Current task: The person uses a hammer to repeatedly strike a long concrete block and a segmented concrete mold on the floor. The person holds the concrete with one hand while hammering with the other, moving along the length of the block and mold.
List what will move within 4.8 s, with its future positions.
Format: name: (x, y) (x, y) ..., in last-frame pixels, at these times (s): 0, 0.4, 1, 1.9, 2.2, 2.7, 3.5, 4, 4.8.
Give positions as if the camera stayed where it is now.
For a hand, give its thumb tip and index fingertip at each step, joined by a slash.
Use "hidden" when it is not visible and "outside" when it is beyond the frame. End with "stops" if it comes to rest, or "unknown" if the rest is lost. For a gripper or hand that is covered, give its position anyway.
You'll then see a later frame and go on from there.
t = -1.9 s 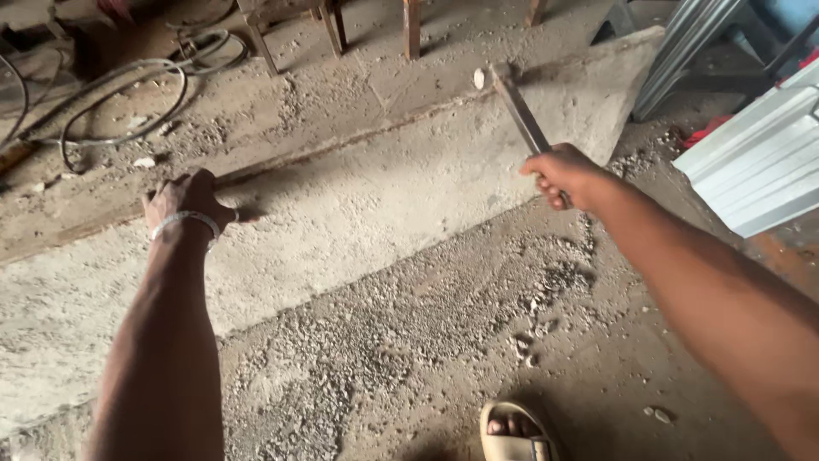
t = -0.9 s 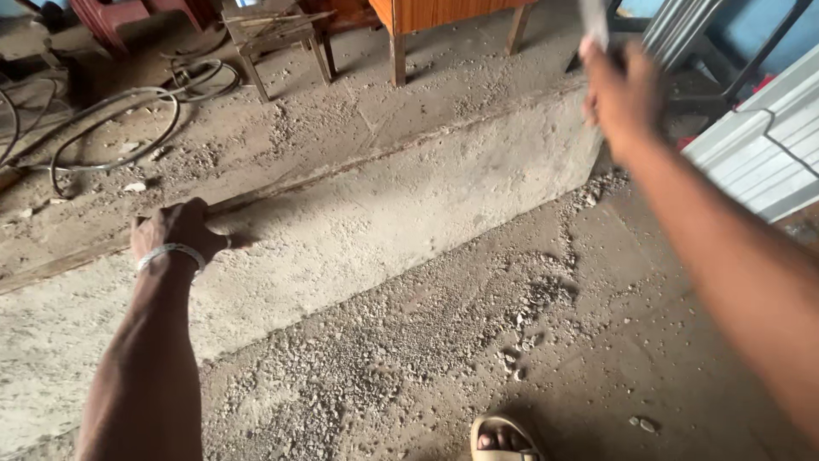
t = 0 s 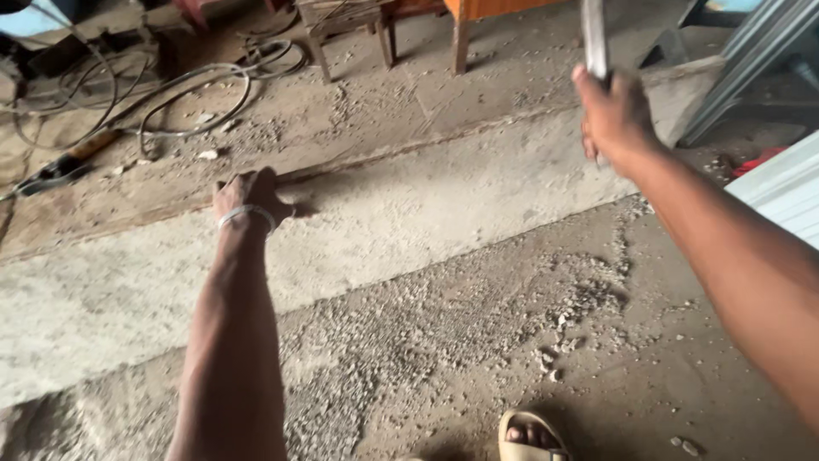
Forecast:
metal hammer: (595, 49) (510, 125) (468, 148) (422, 101) (419, 78) (413, 188) (406, 296) (388, 335) (346, 406)
long concrete-crusted mold panel: (282, 246) (274, 254) (273, 253) (271, 255) (270, 260) (263, 267) (250, 280) (246, 285) (233, 283)
left hand: (314, 216)/(273, 193) (309, 221)/(268, 194) (303, 215)/(270, 188) (308, 220)/(272, 187) (311, 228)/(263, 180) (297, 231)/(265, 194) (296, 229)/(265, 219) (299, 236)/(263, 226) (288, 246)/(258, 229)
right hand: (567, 95)/(578, 111) (530, 155)/(549, 164) (483, 181)/(507, 188) (456, 136)/(486, 150) (414, 121)/(426, 141) (405, 123)/(442, 143) (440, 300)/(446, 290) (422, 311)/(425, 303) (356, 335)/(370, 335)

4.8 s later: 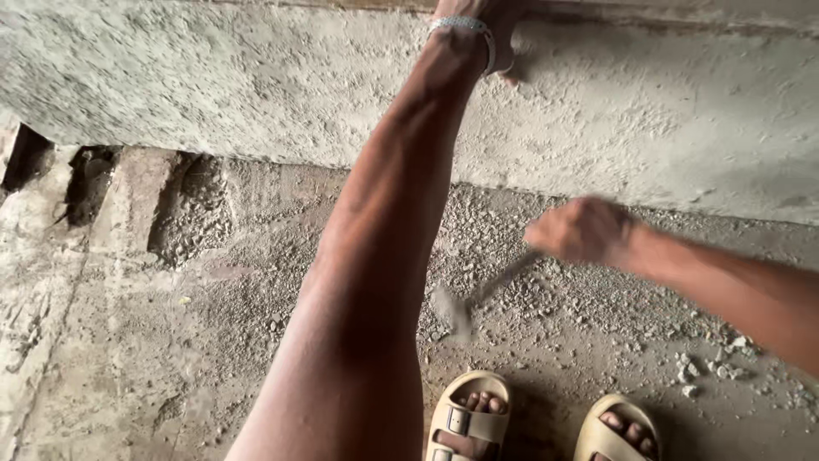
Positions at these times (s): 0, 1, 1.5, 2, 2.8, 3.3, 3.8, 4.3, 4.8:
metal hammer: (499, 279) (436, 298) (430, 303) hidden hidden (474, 266) (485, 294) (500, 314) (547, 336)
long concrete-crusted mold panel: (445, 102) (450, 109) (454, 107) (456, 98) (444, 107) (464, 95) (453, 86) (441, 77) (464, 81)
left hand: (525, 82)/(498, 44) (516, 86)/(502, 38) (522, 86)/(513, 33) stops
right hand: (543, 220)/(557, 228) (445, 251)/(459, 252) (453, 258)/(473, 260) (433, 265)/(454, 273) (420, 226)/(440, 237) (493, 260)/(522, 256) (518, 273)/(542, 265) (543, 282)/(568, 267) (599, 320)/(632, 304)

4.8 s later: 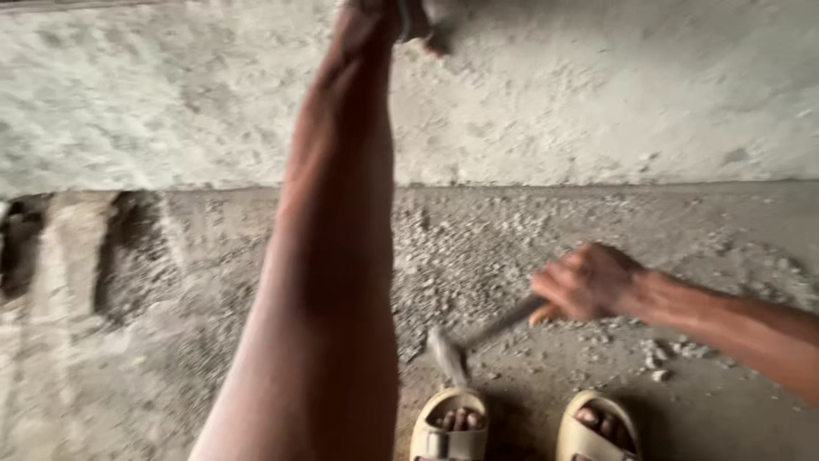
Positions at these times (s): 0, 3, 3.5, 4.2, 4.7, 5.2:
metal hammer: (499, 324) (486, 178) (483, 255) outside outside outside
long concrete-crusted mold panel: (384, 87) (364, 104) (387, 97) (393, 99) (401, 103) (403, 102)
left hand: (422, 87)/(406, 34) (428, 76)/(417, 16) (430, 64)/(418, 2) (435, 52)/outside (451, 63)/(431, 2) (446, 72)/(428, 6)
right hand: (543, 301)/(572, 281) (503, 203)/(539, 194) (518, 252)/(557, 242) (775, 0)/(757, 14) (746, 55)/(762, 49) outside/(795, 5)

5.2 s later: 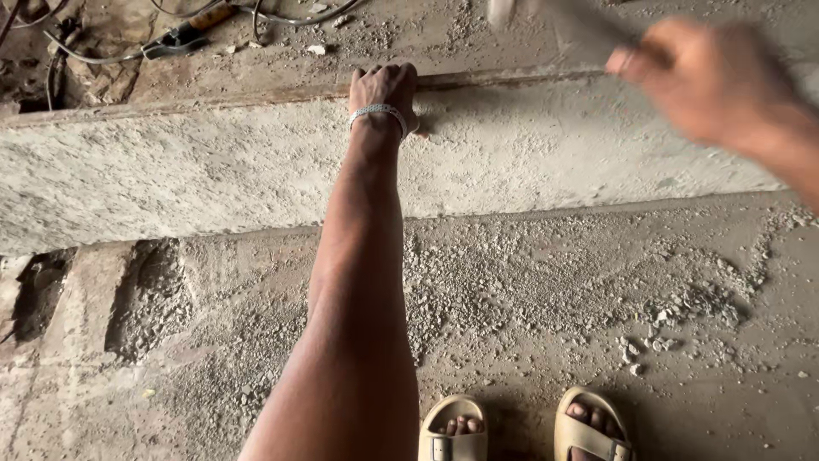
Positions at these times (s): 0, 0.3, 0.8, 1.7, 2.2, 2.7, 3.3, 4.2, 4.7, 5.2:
metal hammer: (586, 23) (640, 6) (672, 24) (719, 50) hidden hidden (736, 89) (536, 312) (503, 309) (477, 259)
left hand: (422, 131)/(404, 83) (427, 130)/(405, 84) (432, 128)/(412, 79) (437, 128)/(409, 82) (439, 129)/(404, 86) (442, 129)/(409, 85) (436, 127)/(408, 80) (427, 131)/(409, 86) (426, 134)/(410, 87) (451, 127)/(411, 96)
right hand: (633, 58)/(658, 72) (631, 28)/(641, 52) (712, 20)/(719, 60) (742, 86)/(775, 106) (773, 60)/(801, 85) outside (745, 151)/(777, 157) (556, 242)/(574, 245) (513, 262)/(529, 266) (523, 227)/(531, 231)

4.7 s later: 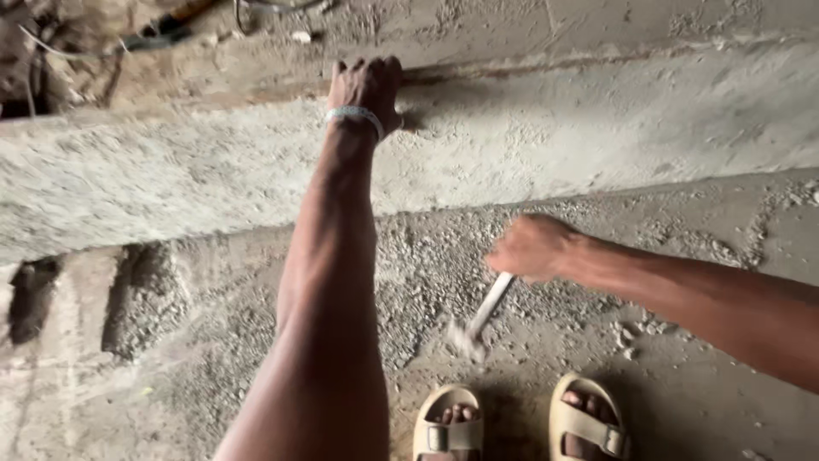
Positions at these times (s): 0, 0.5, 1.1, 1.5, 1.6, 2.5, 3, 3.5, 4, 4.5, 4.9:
metal hammer: (491, 301) (464, 251) (408, 295) (404, 211) (395, 236) (394, 296) (504, 191) (809, 6) (707, 46) (641, 71) outside
left hand: (407, 125)/(388, 76) (432, 117)/(389, 86) (403, 128)/(388, 76) (410, 133)/(389, 78) (412, 131)/(389, 75) (403, 120)/(386, 75) (397, 118)/(388, 72) (404, 122)/(389, 71) stops
right hand: (500, 253)/(516, 257) (509, 218)/(517, 221) (436, 249)/(453, 255) (443, 195)/(460, 193) (433, 220)/(448, 212) (402, 274)/(427, 237) (538, 200)/(573, 189) outside/(772, 32) outside/(754, 37) (646, 127)/(659, 137) outside

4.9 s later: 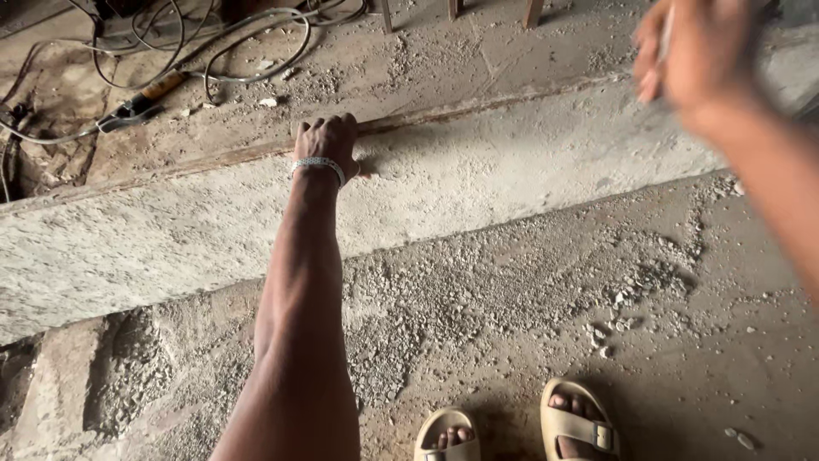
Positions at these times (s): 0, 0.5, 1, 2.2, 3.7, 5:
metal hammer: (667, 32) (706, 26) (652, 101) (631, 129) (485, 290) (455, 251)
long concrete-crusted mold panel: (338, 199) (329, 202) (339, 198) (326, 213) (308, 281) (319, 261)
left hand: (367, 172)/(347, 127) (369, 175)/(347, 136) (362, 170)/(351, 136) (387, 183)/(346, 174) (307, 264)/(299, 244) (358, 325)/(343, 288)
right hand: outside/(656, 26) (697, 56)/(710, 84) (659, 150)/(681, 155) (615, 171)/(634, 190) (507, 253)/(506, 248) (477, 287)/(462, 251)

